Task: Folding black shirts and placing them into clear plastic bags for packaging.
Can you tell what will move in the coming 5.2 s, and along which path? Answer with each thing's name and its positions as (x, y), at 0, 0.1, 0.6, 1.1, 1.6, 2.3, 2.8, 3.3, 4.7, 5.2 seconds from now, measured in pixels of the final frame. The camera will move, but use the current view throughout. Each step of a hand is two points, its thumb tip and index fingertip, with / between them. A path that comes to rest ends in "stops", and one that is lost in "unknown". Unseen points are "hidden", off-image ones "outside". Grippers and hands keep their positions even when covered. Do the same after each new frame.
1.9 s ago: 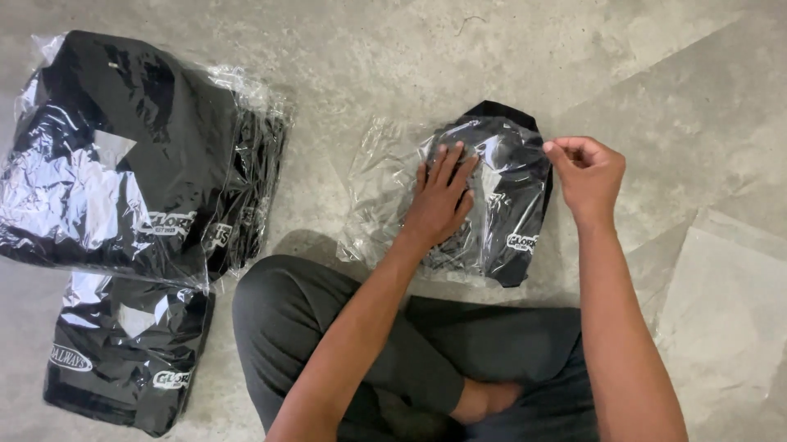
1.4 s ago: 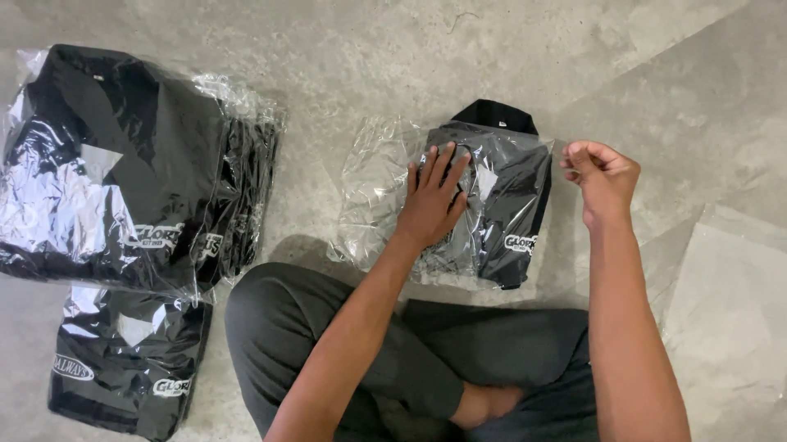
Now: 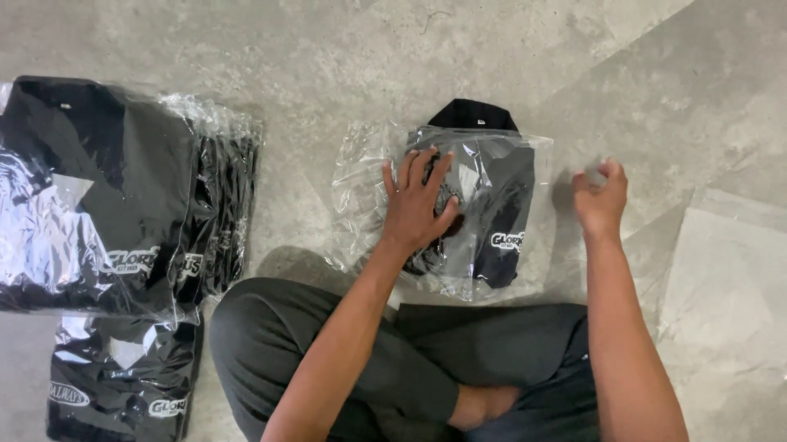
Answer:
folded black shirt: (472, 196) (472, 196) (472, 196) (472, 196) (472, 196) (472, 196) (472, 196) (472, 196) (465, 193) (507, 185)
clear plastic bag: (443, 209) (443, 208) (445, 202) (440, 187) (443, 182) (443, 183) (453, 196) (455, 211) (431, 188) (424, 170)
left hand: (454, 196)/(451, 154) (454, 195)/(451, 155) (456, 194)/(455, 154) (372, 97)/(345, 73) (366, 96)/(366, 109) (340, 90)/(336, 97) (323, 133)/(337, 161) (340, 206)/(347, 204) (326, 174)/(296, 159) (417, 218)/(417, 185)
right hand: (580, 173)/(605, 163) (591, 148)/(604, 131) (544, 125)/(546, 119) (535, 127)/(536, 128) (542, 125)/(542, 127) (563, 141)/(561, 144) (522, 247)/(525, 234) (519, 265)/(524, 249) (502, 219)/(524, 212) (529, 209)/(533, 201)

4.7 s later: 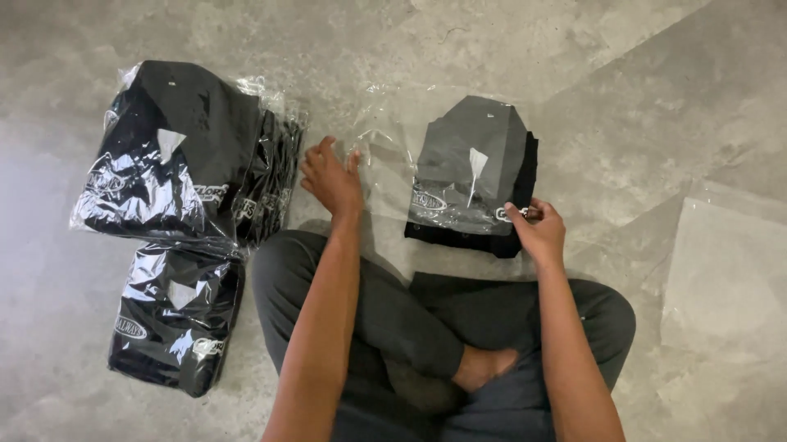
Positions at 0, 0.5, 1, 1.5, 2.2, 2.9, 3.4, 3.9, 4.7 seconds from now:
folded black shirt: (473, 179) (512, 174) (610, 159) (569, 172) (585, 169) (580, 174) (565, 183) (563, 187) (573, 182)
clear plastic bag: (437, 160) (432, 147) (404, 139) stops
left hand: (355, 155)/(332, 142) (431, 198)/(431, 170) (415, 190)/(411, 164) (416, 188)/(413, 163) (422, 190)/(419, 165) (536, 181)/(534, 207) (513, 200)/(494, 194) (541, 174)/(498, 171) (556, 238)/(565, 212)
right hand: (509, 204)/(532, 202) (536, 198)/(541, 193) (627, 165)/(677, 153) (605, 163)/(639, 133) (609, 202)/(604, 197) (602, 210)/(591, 202) (587, 204)/(583, 207) (567, 200)/(591, 200) (536, 186)/(580, 195)

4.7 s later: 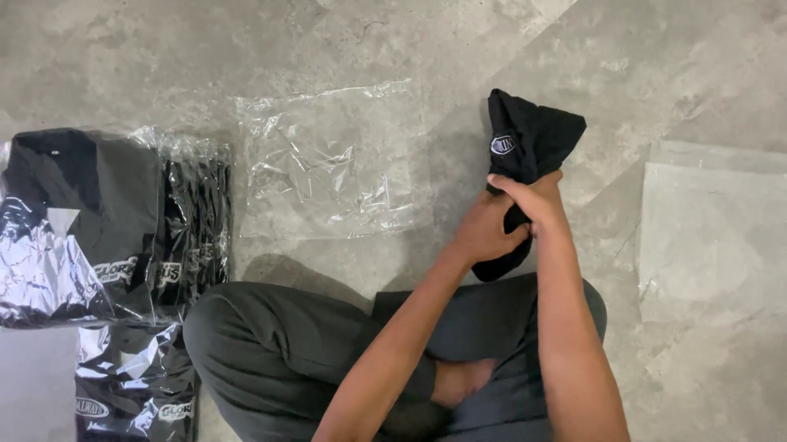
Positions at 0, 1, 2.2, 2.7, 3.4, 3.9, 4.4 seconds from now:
folded black shirt: (523, 166) (496, 148) (471, 192) (456, 189) (449, 189) (440, 186) (422, 175)
clear plastic bag: (330, 161) (347, 123) (339, 107) (339, 95) (362, 101) (343, 96) (341, 99)
left hand: (517, 229)/(521, 199) (398, 188)/(402, 159) (389, 160)/(390, 157) (417, 167)/(400, 149) (421, 124)/(425, 115) (397, 164)/(406, 155) (431, 174)/(435, 170)
right hand: (487, 175)/(539, 171) (504, 178)/(531, 109) (465, 207)/(501, 151) (449, 202)/(484, 150) (447, 202)/(467, 152) (430, 190)/(458, 142) (419, 185)/(451, 151)

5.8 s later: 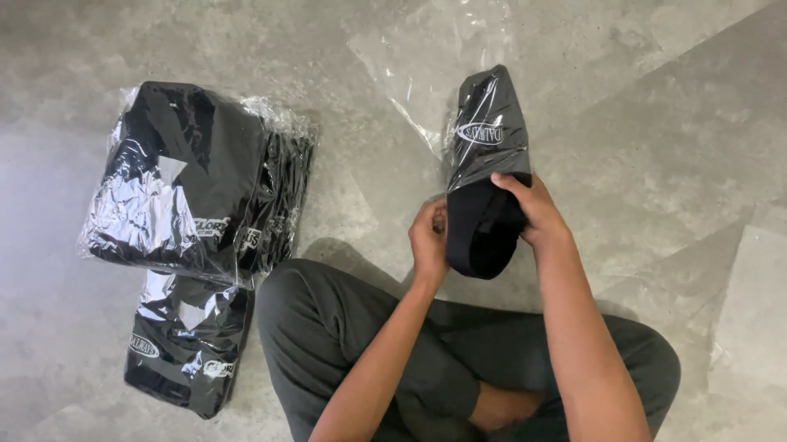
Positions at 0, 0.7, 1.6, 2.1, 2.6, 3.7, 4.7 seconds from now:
folded black shirt: (488, 172) (494, 168) (496, 163) (489, 161) (456, 131) (449, 122) (470, 138)
clear plastic bag: (449, 98) (475, 126) (483, 110) (474, 116) (445, 121) (449, 123) (474, 157)
left hand: (451, 212)/(452, 201) (459, 226)/(435, 204) (513, 200)/(484, 156) (455, 220)/(452, 214) (446, 224)/(444, 214) (452, 234)/(444, 225) (405, 239)/(407, 235)
right hand: (486, 169)/(505, 164) (480, 171)/(528, 159) (484, 175)/(525, 154) (483, 158)/(515, 136) (436, 133)/(456, 86) (450, 159)/(450, 127) (549, 259)/(549, 248)

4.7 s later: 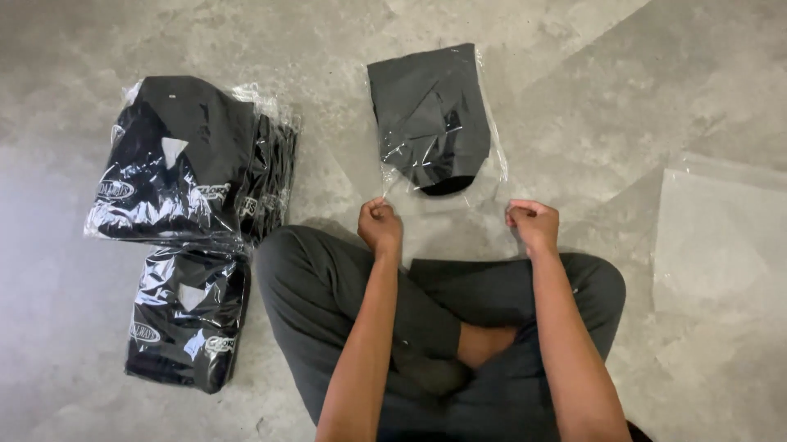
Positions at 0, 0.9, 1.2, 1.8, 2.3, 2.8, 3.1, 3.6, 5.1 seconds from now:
left hand: (384, 206)/(385, 202) (394, 208)/(395, 210) (395, 209)/(396, 213) (396, 209)/(396, 213) (416, 204)/(404, 174) (404, 178)/(415, 171) (431, 190)/(425, 166) (430, 167)/(430, 157) (363, 210)/(405, 198)
right hand: (512, 212)/(511, 203) (496, 205)/(492, 206) (494, 208)/(492, 206) (556, 201)/(553, 201) (521, 177)/(534, 167) (475, 166)/(479, 162) (471, 173)/(474, 171) (477, 178)/(480, 175) (509, 198)/(506, 194)

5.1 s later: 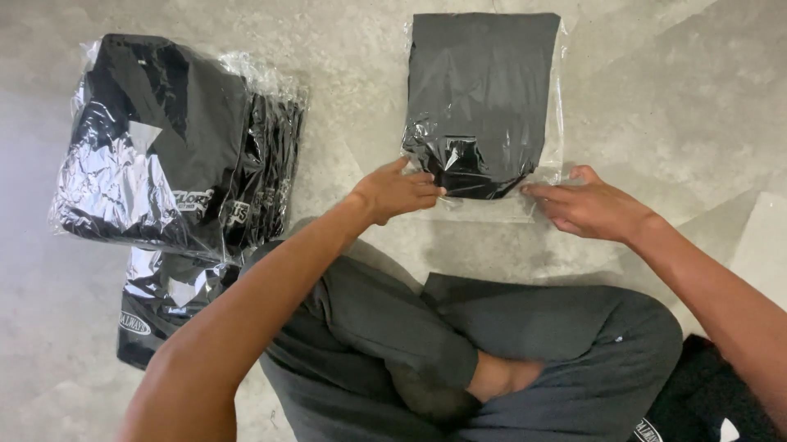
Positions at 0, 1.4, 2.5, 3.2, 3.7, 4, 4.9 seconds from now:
folded black shirt: (480, 104) (480, 104) (474, 96) (475, 99) (473, 100) (472, 101) (484, 128)
clear plastic bag: (483, 112) (480, 103) (472, 91) (473, 93) (472, 94) (471, 96) (486, 135)
left hand: (375, 211)/(426, 200) (405, 177)/(391, 177) (476, 175)/(481, 122) (475, 173)/(481, 119) (473, 173)/(479, 120) (474, 171)/(479, 118) (444, 187)/(461, 141)
right hand: (554, 216)/(550, 210) (542, 183)/(553, 181) (487, 167)/(484, 107) (487, 166)/(481, 105) (485, 166)/(480, 105) (484, 166)/(479, 105) (474, 196)/(484, 154)

